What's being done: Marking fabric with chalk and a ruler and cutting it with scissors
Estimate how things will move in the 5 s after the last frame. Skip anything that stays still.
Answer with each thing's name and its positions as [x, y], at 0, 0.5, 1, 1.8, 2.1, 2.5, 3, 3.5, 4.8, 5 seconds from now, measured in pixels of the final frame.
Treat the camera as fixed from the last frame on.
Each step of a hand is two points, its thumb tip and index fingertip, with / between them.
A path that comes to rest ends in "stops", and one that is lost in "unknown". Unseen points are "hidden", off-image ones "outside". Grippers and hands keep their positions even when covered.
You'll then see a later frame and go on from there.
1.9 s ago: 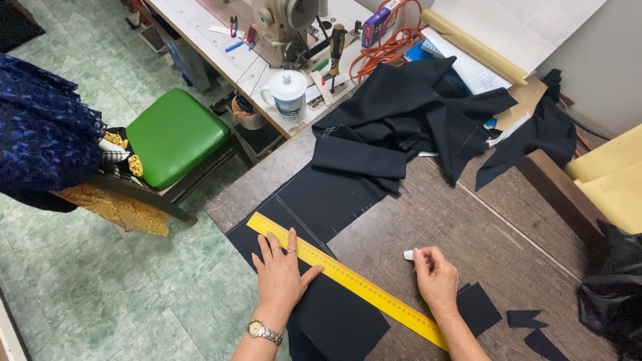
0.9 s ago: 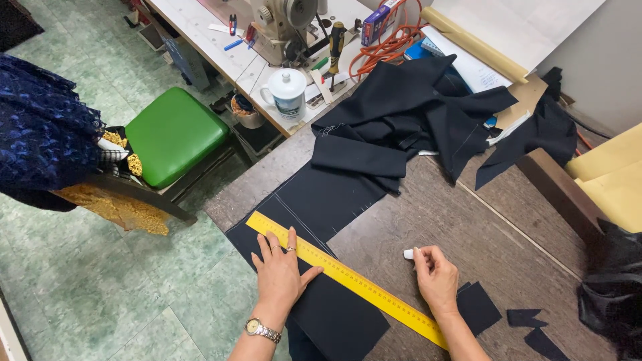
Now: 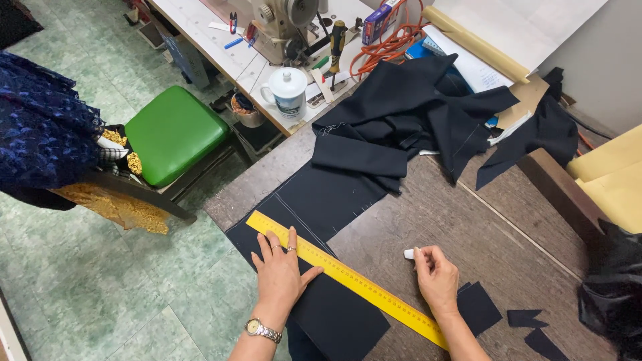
yellow ruler: [364, 289] [364, 289] [364, 288] [365, 289] [365, 289] [369, 289] [367, 291] [421, 255] [364, 284] [363, 284]
white tailor's chalk: [409, 254] [409, 254] [409, 253] [408, 266] [409, 291] [407, 294] [407, 295] [467, 301] [409, 305] [407, 303]
left hand: [322, 268]/[290, 229] [322, 269]/[290, 229] [323, 268]/[291, 228] [322, 268]/[291, 229] [323, 269]/[290, 229] [323, 268]/[290, 228] [324, 260]/[277, 225] [309, 251]/[278, 229] [301, 239]/[279, 215] [301, 238]/[281, 215]
right hand: [417, 252]/[419, 259] [417, 252]/[420, 260] [417, 251]/[418, 258] [415, 261]/[412, 269] [415, 285]/[418, 295] [411, 289]/[415, 299] [413, 290]/[415, 300] [478, 299]/[471, 305] [417, 302]/[417, 309] [414, 301]/[414, 307]

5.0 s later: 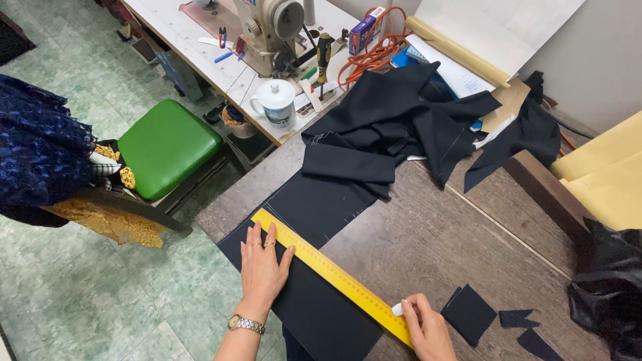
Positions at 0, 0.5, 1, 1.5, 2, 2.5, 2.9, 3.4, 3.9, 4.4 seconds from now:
white tailor's chalk: [398, 309] [397, 308] [396, 310] [398, 319] [395, 330] [397, 329] [396, 328] [397, 327] [403, 328] [406, 328]
left hand: [291, 247]/[271, 225] [292, 249]/[271, 225] [292, 250]/[272, 225] [294, 252]/[271, 225] [294, 254]/[272, 226] [295, 253]/[272, 225] [295, 253]/[272, 226] [296, 254]/[273, 225] [297, 254]/[272, 225] [301, 258]/[273, 226]
right hand: [405, 306]/[405, 312] [404, 304]/[404, 313] [403, 307]/[403, 314] [405, 314]/[406, 324] [400, 326]/[403, 335] [401, 319]/[402, 335] [402, 322]/[404, 333] [404, 323]/[405, 331] [410, 324]/[411, 334] [413, 326]/[412, 330]

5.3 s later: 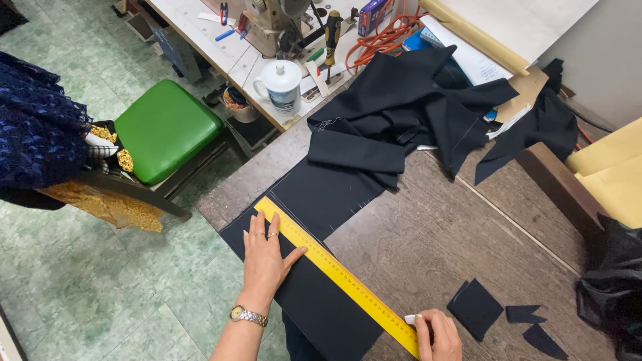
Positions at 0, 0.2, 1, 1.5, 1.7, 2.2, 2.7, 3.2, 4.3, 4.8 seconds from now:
yellow ruler: [350, 286] [350, 286] [350, 286] [341, 281] [339, 278] [331, 275] [325, 269] [330, 271] [347, 283] [482, 263]
white tailor's chalk: [410, 319] [411, 319] [402, 301] [336, 254] [334, 254] [310, 238] [266, 195] [279, 204] [399, 320] [498, 321]
left hand: [305, 249]/[275, 214] [304, 249]/[275, 214] [305, 249]/[274, 215] [308, 249]/[274, 216] [310, 252]/[274, 216] [309, 256]/[272, 218] [306, 256]/[271, 219] [309, 254]/[274, 218] [315, 258]/[274, 213] [268, 286]/[254, 258]
right hand: [419, 317]/[417, 323] [420, 318]/[418, 320] [411, 300]/[410, 304] [338, 253]/[342, 258] [337, 254]/[341, 261] [312, 240]/[316, 238] [266, 196]/[269, 192] [280, 204]/[283, 202] [404, 319]/[405, 323] [502, 320]/[506, 327]

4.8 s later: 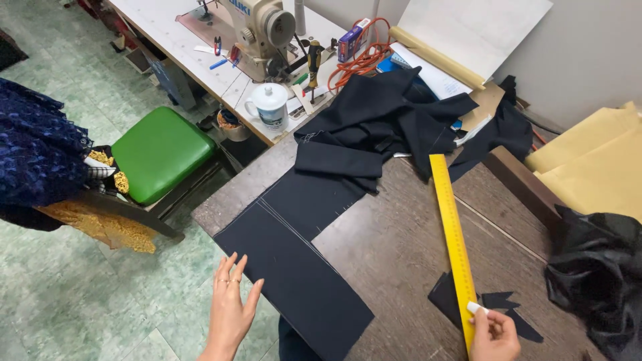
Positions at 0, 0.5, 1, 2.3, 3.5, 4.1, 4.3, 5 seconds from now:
white tailor's chalk: [475, 308] [454, 296] stops
left hand: [260, 283]/[246, 257] [276, 302]/[263, 274] [344, 299]/[340, 271] [327, 316]/[346, 317] [327, 321]/[344, 313] stops
right hand: [480, 308]/[484, 314] [459, 301]/[462, 298] outside outside outside outside outside outside

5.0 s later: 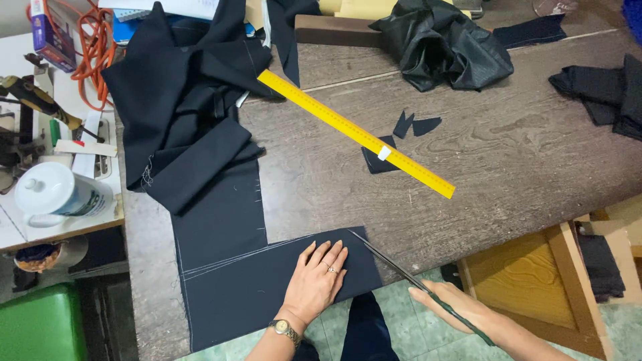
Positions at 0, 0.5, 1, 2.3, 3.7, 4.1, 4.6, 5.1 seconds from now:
large tailor's scissors: [423, 288] [430, 274] [420, 258] [440, 233] [427, 231] [418, 230] [416, 227] [385, 220]
star-shaped dark fabric offcut: hidden hidden hidden [365, 225] [387, 186] stops
left hand: [344, 270]/[346, 250] [344, 272]/[345, 251] [346, 272]/[347, 252] [351, 263]/[346, 246] [353, 261]/[282, 259] stops
right hand: [411, 292]/[430, 302] [428, 285]/[432, 272] [412, 267]/[435, 271] [483, 262]/[448, 231] [458, 241]/[433, 236] [464, 259]/[426, 240] [460, 240]/[425, 233] [385, 231]/[388, 225]

